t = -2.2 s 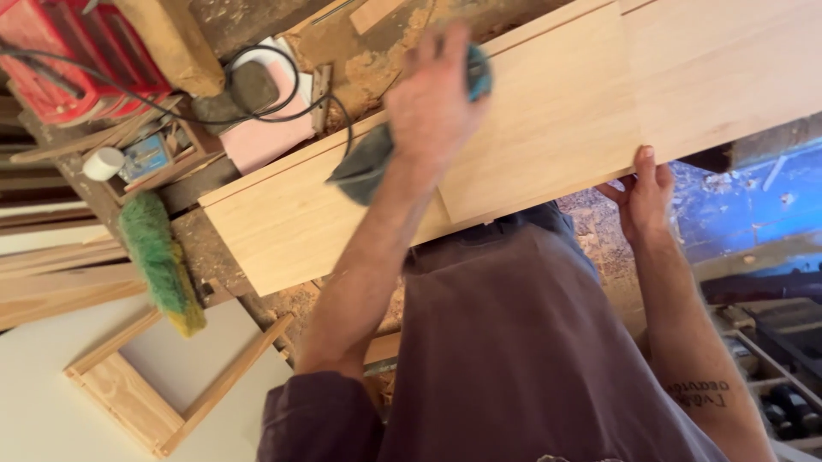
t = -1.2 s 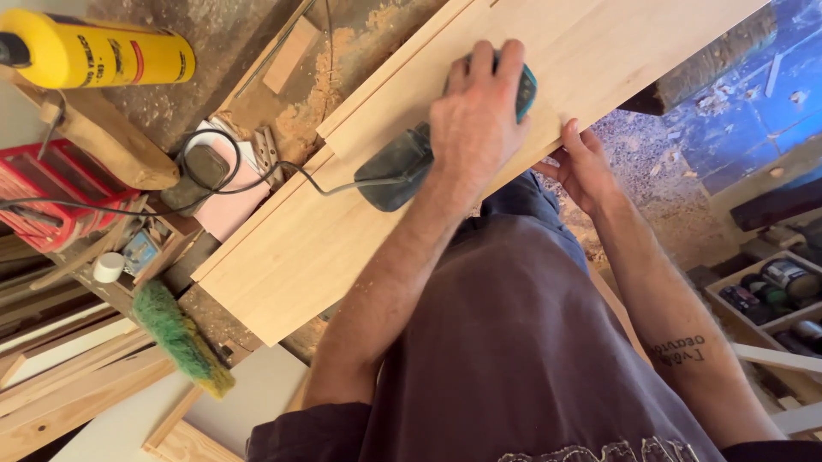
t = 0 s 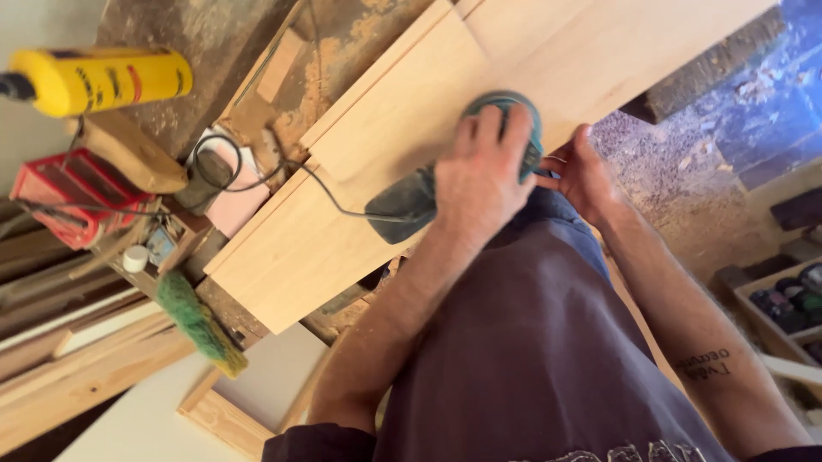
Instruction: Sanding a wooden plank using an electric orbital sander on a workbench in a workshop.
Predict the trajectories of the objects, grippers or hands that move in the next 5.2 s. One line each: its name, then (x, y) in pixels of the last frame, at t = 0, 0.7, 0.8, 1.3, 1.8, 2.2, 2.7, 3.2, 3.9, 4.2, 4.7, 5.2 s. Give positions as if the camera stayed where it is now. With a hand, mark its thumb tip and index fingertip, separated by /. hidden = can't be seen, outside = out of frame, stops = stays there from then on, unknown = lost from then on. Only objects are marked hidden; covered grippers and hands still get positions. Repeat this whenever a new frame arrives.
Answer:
teal and black orbital sander: (482, 154) (332, 283) (310, 290) (235, 347) (219, 352) (216, 351) (224, 337) (305, 307) (298, 237) (271, 205) (322, 278) (309, 267)
short light wooden panel: (417, 128) (403, 150) (391, 157) (386, 170) (384, 192) (327, 273) (358, 216) (396, 188) (390, 181) (386, 174) (387, 179) (382, 187)
left hand: (525, 176)/(517, 113) (374, 288)/(342, 254) (347, 295)/(311, 261) (254, 344)/(208, 329) (237, 353)/(192, 342) (225, 354)/(184, 344) (240, 340)/(195, 331) (339, 315)/(306, 287) (334, 229)/(284, 201) (306, 190)/(245, 163) (364, 285)/(325, 251) (348, 265)/(311, 236)
right hand: (586, 126)/(543, 144) (508, 173)/(521, 158) (473, 192)/(489, 170) (443, 226)/(479, 205) (441, 258)/(457, 249) (378, 337)/(379, 319) (345, 311)/(330, 274) (452, 193)/(472, 154) (456, 179)/(445, 142) (444, 181)/(449, 140) (435, 185)/(439, 146) (428, 192)/(432, 153)

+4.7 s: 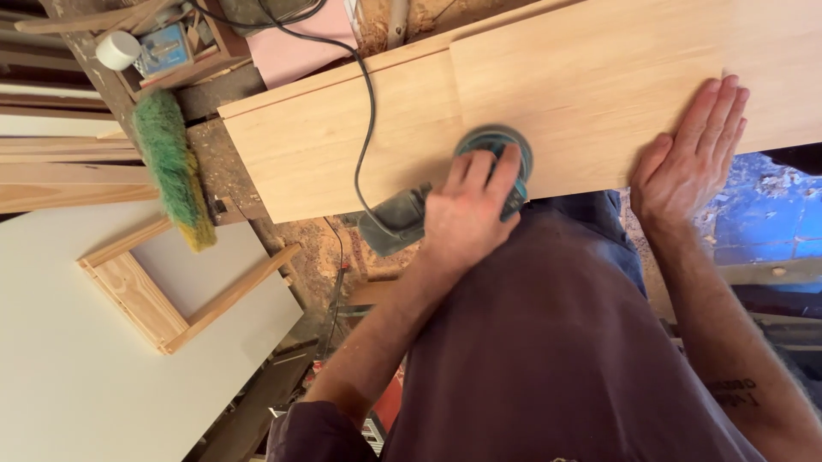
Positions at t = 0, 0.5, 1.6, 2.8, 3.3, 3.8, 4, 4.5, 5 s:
teal and black orbital sander: (473, 182) (461, 162) (462, 199) (483, 60) (597, 39) (707, 72) (757, 87) (738, 162) (749, 56)
short light wooden panel: (597, 100) (585, 108) (582, 119) (598, 105) (623, 113) (647, 108) (647, 108) (650, 111) (656, 118)
left hand: (512, 212)/(513, 152) (504, 180)/(505, 124) (506, 219)/(505, 172) (529, 58)/outside (662, 45)/outside unknown
right hand: (670, 133)/(713, 87) (664, 137)/(705, 91) (667, 140)/(709, 98) (682, 138)/(720, 93) (696, 139)/(752, 99) (616, 190)/(618, 169) (606, 188)/(611, 166) (609, 189)/(610, 170) (612, 193)/(613, 168)

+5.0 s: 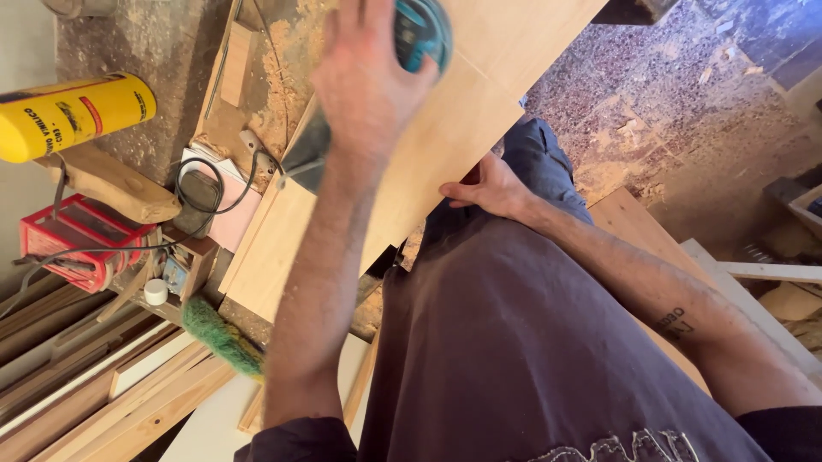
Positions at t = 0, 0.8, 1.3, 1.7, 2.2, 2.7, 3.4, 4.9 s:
teal and black orbital sander: (392, 62) (462, 119) (443, 148) (414, 165) (440, 144) (440, 79) (427, 125) (383, 211)
short light wooden panel: (405, 128) (403, 130) (395, 137) (397, 118) (397, 118) (397, 118) (396, 115) (377, 130)
left hand: (437, 57)/outside (520, 141)/(507, 62) (487, 164)/(486, 107) (448, 181)/(441, 127) (481, 167)/(477, 106) (485, 91)/(453, 14) (478, 145)/(453, 77) (420, 225)/(390, 177)
right hand: (442, 189)/(444, 163) (447, 195)/(446, 171) (458, 223)/(454, 192) (538, 121)/(522, 110) (580, 76)/(523, 109) (550, 81)/(527, 108) (573, 51)/(522, 103) (501, 88)/(497, 107)

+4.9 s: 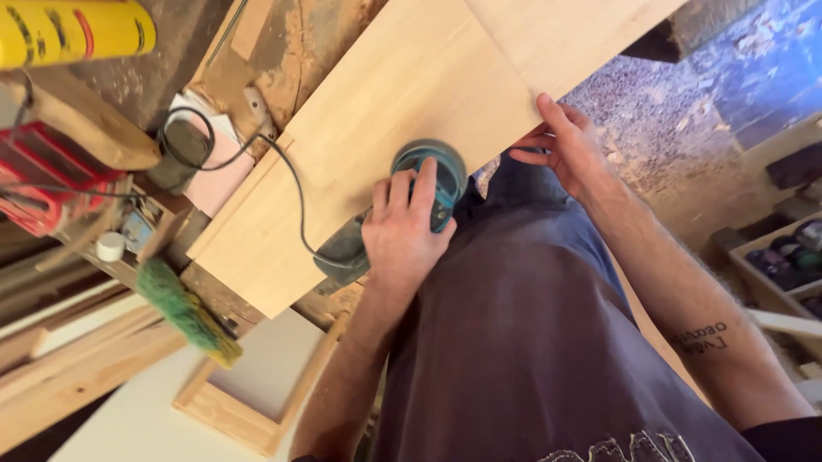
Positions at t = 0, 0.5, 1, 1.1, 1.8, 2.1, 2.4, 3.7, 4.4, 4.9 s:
teal and black orbital sander: (414, 195) (336, 203) (370, 177) (375, 203) (386, 223) (383, 228) (364, 244) (308, 216) (344, 225) (307, 236)
short light wooden panel: (411, 113) (395, 125) (392, 135) (389, 138) (395, 131) (399, 132) (399, 134) (372, 142) stops
left hand: (445, 215)/(431, 161) (367, 203)/(329, 162) (421, 181)/(379, 131) (427, 208)/(391, 164) (428, 233)/(407, 192) (423, 244)/(404, 202) (395, 260)/(378, 221) (346, 200)/(295, 172) (397, 221)/(353, 185) (349, 234)/(306, 197)
right hand: (542, 95)/(531, 113) (520, 103)/(520, 121) (510, 113)/(501, 118) (508, 112)/(505, 117) (514, 110)/(516, 113) (514, 110)/(511, 109) (514, 109)/(515, 108) (496, 120)/(492, 121) (489, 124)/(482, 127) (500, 113)/(496, 122)

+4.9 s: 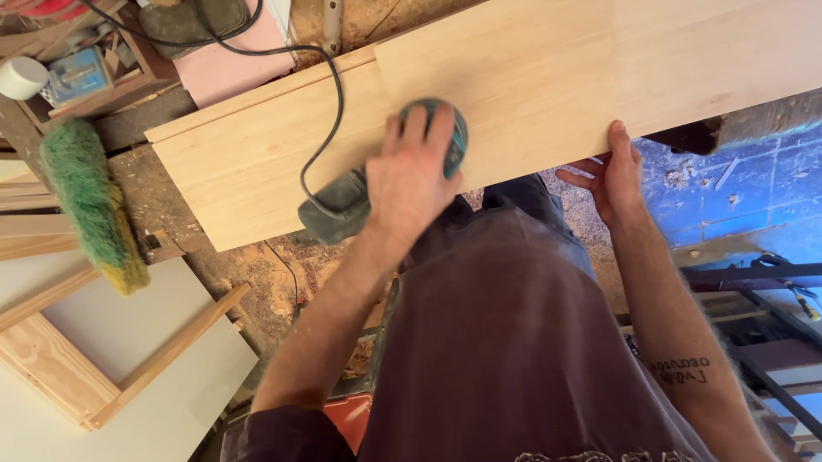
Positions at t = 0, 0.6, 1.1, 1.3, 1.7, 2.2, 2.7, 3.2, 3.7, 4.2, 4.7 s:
teal and black orbital sander: (411, 154) (491, 115) (435, 163) (385, 115) (391, 101) (496, 155) (531, 35) (626, 80) (530, 153) (620, 105) (612, 26)
short light wooden panel: (501, 96) (494, 86) (503, 85) (504, 91) (505, 82) (499, 81) (502, 79) (496, 76) (499, 85) stops
left hand: (451, 172)/(446, 109) (534, 136)/(549, 68) (484, 183)/(482, 126) (434, 118)/(405, 60) (442, 102)/(420, 40) (531, 184)/(554, 130) (591, 37)/outside (671, 100)/(702, 36) (546, 184)/(549, 123) (638, 142)/(678, 68) (634, 36)/outside
right hand: (618, 122)/(596, 132) (623, 120)/(601, 129) (617, 122)/(590, 126) (615, 124)/(586, 128) (613, 126)/(583, 128) (621, 120)/(598, 130) (646, 116)/(617, 127) (676, 110)/(611, 110) (694, 97)/(621, 122) (704, 102)/(697, 108) outside

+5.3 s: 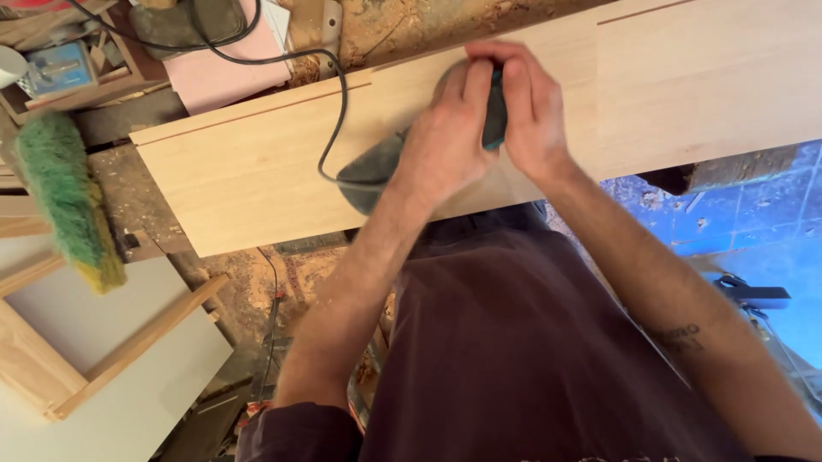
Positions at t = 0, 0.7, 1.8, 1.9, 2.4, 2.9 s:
teal and black orbital sander: (456, 122) (354, 151) (355, 177) (355, 162) (432, 120) (533, 206)
left hand: (481, 133)/(487, 79) (399, 166)/(384, 101) (401, 206)/(402, 150) (399, 201)/(395, 132) (471, 141)/(473, 69) (554, 234)/(579, 178)
right hand: (512, 61)/(474, 52) (378, 104)/(350, 93) (388, 150)/(372, 125) (388, 133)/(366, 111) (492, 74)/(464, 58) (596, 189)/(557, 165)

